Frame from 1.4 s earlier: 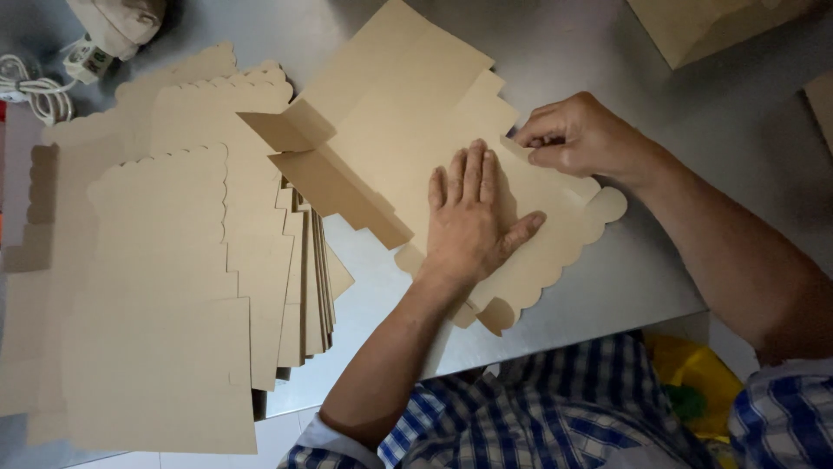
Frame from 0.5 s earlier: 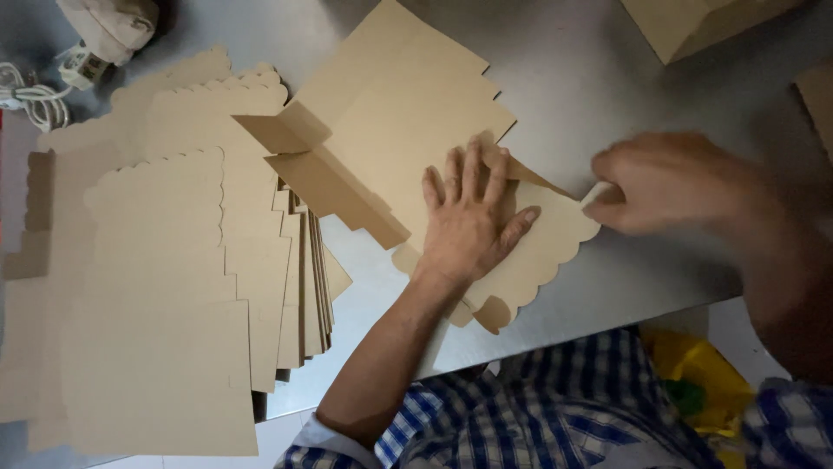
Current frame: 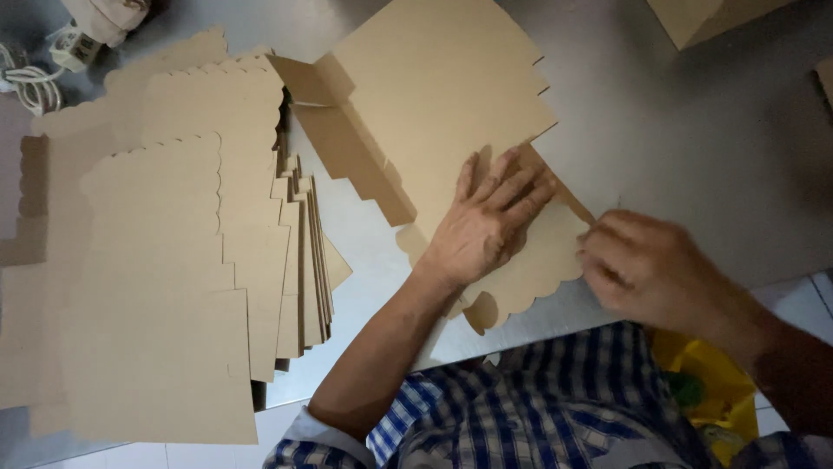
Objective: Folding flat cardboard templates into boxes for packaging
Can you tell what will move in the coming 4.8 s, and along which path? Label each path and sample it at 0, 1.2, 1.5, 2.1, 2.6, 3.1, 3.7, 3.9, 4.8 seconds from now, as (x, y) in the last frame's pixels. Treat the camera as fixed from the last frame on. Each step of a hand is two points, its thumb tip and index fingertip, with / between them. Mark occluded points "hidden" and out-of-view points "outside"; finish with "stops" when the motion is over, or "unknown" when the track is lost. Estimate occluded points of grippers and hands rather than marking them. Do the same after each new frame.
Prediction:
brown cardboard box template: (449, 150) (476, 170) (485, 178) (486, 181) (488, 186) (489, 194) stops
left hand: (523, 218)/(554, 182) (515, 181)/(486, 122) (518, 165)/(469, 111) (522, 163)/(475, 114) (523, 162)/(477, 110) (533, 173)/(491, 119) (537, 173)/(493, 115) (538, 175)/(494, 114) (521, 168)/(464, 115)
right hand: (586, 254)/(592, 265) (532, 75)/(561, 71) (537, 60)/(560, 70) (541, 77)/(556, 84) (540, 77)/(574, 94) (496, 121)/(516, 128) (552, 50)/(574, 51) (543, 50)/(561, 49) (478, 116)/(452, 101)

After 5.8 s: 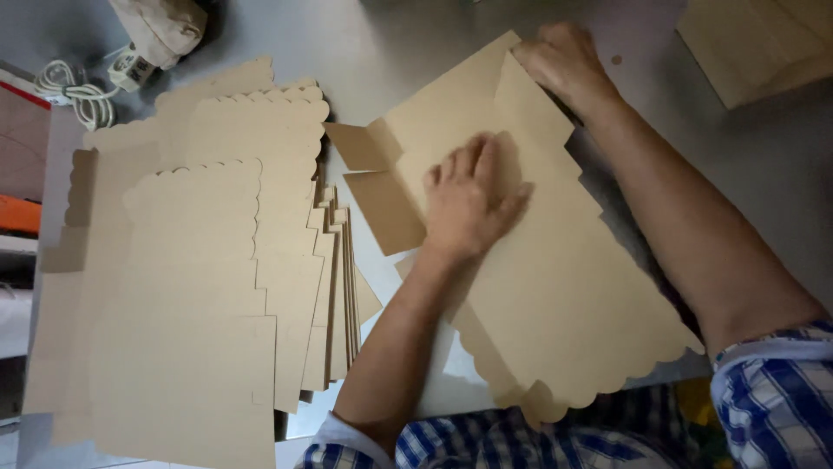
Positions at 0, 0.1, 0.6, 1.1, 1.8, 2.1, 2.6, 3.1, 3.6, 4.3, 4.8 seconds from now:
brown cardboard box template: (518, 234) (519, 233) (519, 234) (517, 239) (520, 235) (518, 233) (467, 56) (393, 142) (401, 123) (422, 110) (417, 104)
left hand: (529, 189)/(496, 138) (527, 191)/(503, 141) (541, 200)/(514, 143) (543, 199)/(515, 143) (547, 194)/(511, 134) (526, 189)/(498, 136) (460, 216)/(421, 89) (319, 142)/(336, 144) (302, 143)/(355, 112) (347, 162)/(364, 131) (301, 183)/(312, 178)
right hand: (525, 56)/(551, 53) (510, 58)/(533, 64) (524, 29)/(540, 40) (482, 34)/(447, 70) (525, 105)/(524, 69) (539, 124)/(553, 139) (560, 106)/(569, 88) (461, 178)/(445, 154) (456, 217)/(428, 182) (461, 225)/(454, 178) (497, 202)/(489, 209)

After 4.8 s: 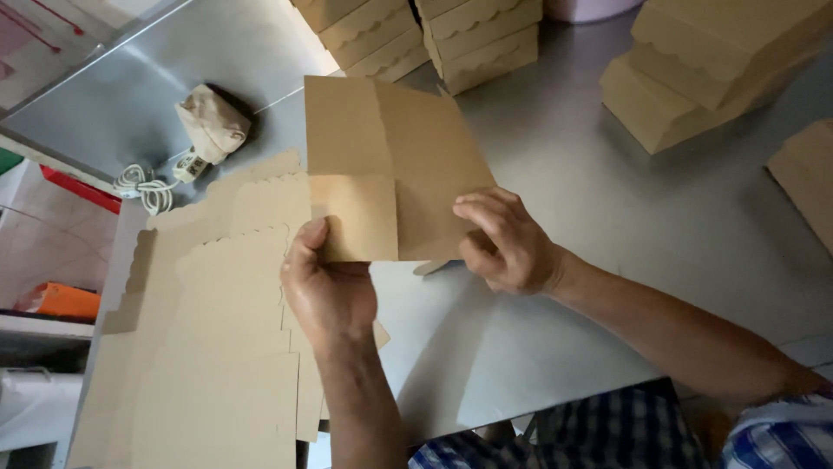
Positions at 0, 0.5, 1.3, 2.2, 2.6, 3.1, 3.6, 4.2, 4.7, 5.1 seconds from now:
brown cardboard box template: (401, 169) (417, 188) (435, 191) (444, 192) (424, 199) (422, 210) (417, 206) (421, 165) (448, 164) (455, 160)
left hand: (317, 234)/(325, 230) (428, 224)/(431, 216) (443, 216)/(433, 202) (401, 178)/(404, 166) (457, 237)/(438, 213) (559, 252)/(530, 235) (542, 221)/(517, 217) (468, 222)/(469, 234) (484, 243)/(497, 222) (513, 237)/(512, 231)
right hand: (468, 236)/(462, 242) (459, 254)/(468, 246) (504, 176)/(477, 146) (502, 179)/(491, 153) (491, 232)/(452, 198) (495, 239)/(470, 208) (489, 214)/(463, 205) (477, 210)/(474, 216) (491, 219)/(486, 154) (503, 173)/(501, 162)

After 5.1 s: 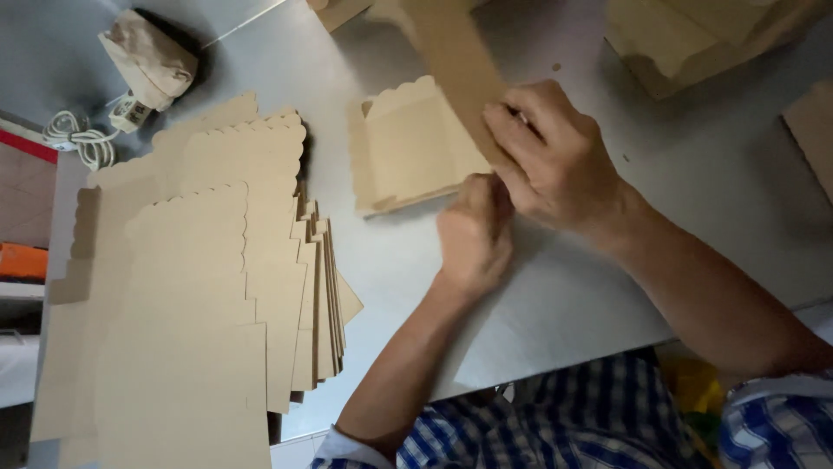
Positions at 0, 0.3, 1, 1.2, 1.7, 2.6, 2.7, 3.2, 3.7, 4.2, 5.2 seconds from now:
brown cardboard box template: (436, 111) (410, 189) (405, 171) (401, 165) (409, 167) (404, 169) (404, 166) (409, 163) (412, 164) (411, 168) (404, 172)
left hand: (501, 199)/(499, 193) (452, 192)/(453, 215) (441, 181)/(444, 175) (372, 181)/(422, 167) (413, 162)/(408, 165) (448, 184)/(437, 181) (444, 179)/(433, 177) (442, 176)/(431, 175) (452, 176)/(446, 177) (447, 171)/(449, 175) (446, 173)/(447, 175)
right hand: (492, 127)/(490, 113) (483, 152)/(481, 145) (472, 162)/(465, 165) (476, 165)/(466, 168) (486, 159)/(475, 138) (473, 171)/(476, 160) (473, 170)/(480, 161) (467, 176)/(473, 177) (470, 163)/(474, 171) (473, 160)/(478, 172) (461, 167)/(466, 172)

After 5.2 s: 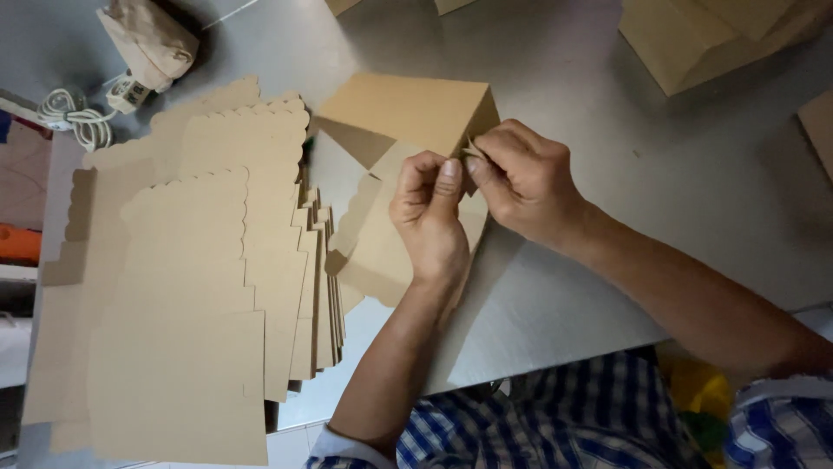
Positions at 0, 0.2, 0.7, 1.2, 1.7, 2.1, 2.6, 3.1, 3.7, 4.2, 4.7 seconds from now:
brown cardboard box template: (410, 156) (407, 158) (405, 156) (403, 157) (403, 159) (307, 67) (381, 89) (387, 87) (378, 84) (371, 116) (348, 211)
left hand: (453, 159)/(454, 162) (453, 160)/(453, 164) (446, 161)/(448, 165) (444, 161)/(447, 167) (441, 153)/(434, 152) (468, 176)/(480, 160) (411, 161)/(450, 137) (381, 115)/(373, 105) (453, 146)/(438, 152) (442, 152)/(431, 185) (462, 205)/(453, 254)
right hand: (469, 153)/(474, 159) (480, 150)/(477, 157) (475, 154)/(477, 163) (470, 158)/(469, 163) (467, 172)/(470, 162) (537, 149)/outside (511, 128)/(475, 104) (495, 152)/(468, 159) (474, 188)/(473, 128) (495, 189)/(473, 147) (487, 195)/(479, 192)

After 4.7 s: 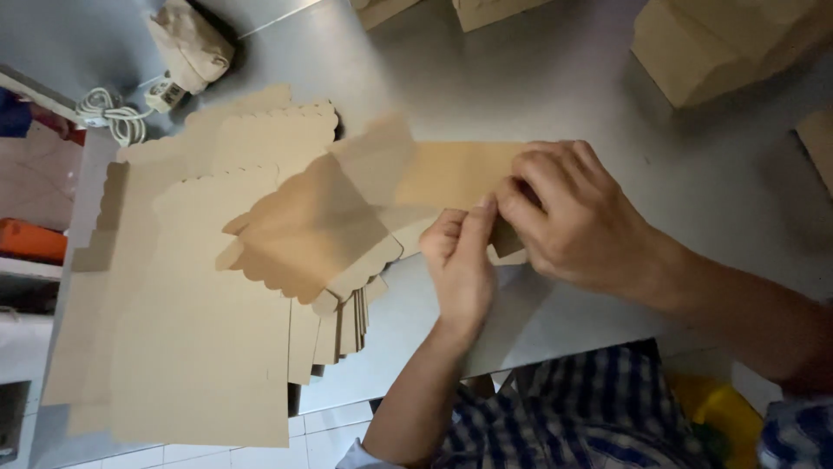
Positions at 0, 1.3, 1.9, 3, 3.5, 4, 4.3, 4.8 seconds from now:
brown cardboard box template: (384, 202) (390, 233) (407, 235) (389, 222) (383, 214) (377, 216) stops
left hand: (486, 202)/(477, 246) (495, 239)/(496, 246) (486, 241)/(491, 263) (477, 270)/(470, 299) (467, 292)/(459, 331) (458, 300)/(461, 322) (464, 309)/(455, 331) (465, 310)/(458, 325)
right hand: (514, 189)/(506, 186) (529, 249)/(517, 235) (546, 243)/(546, 249) (493, 242)/(543, 240) (482, 287)/(538, 291) (474, 294)/(520, 303) (476, 293)/(518, 303) (477, 305)/(501, 317)

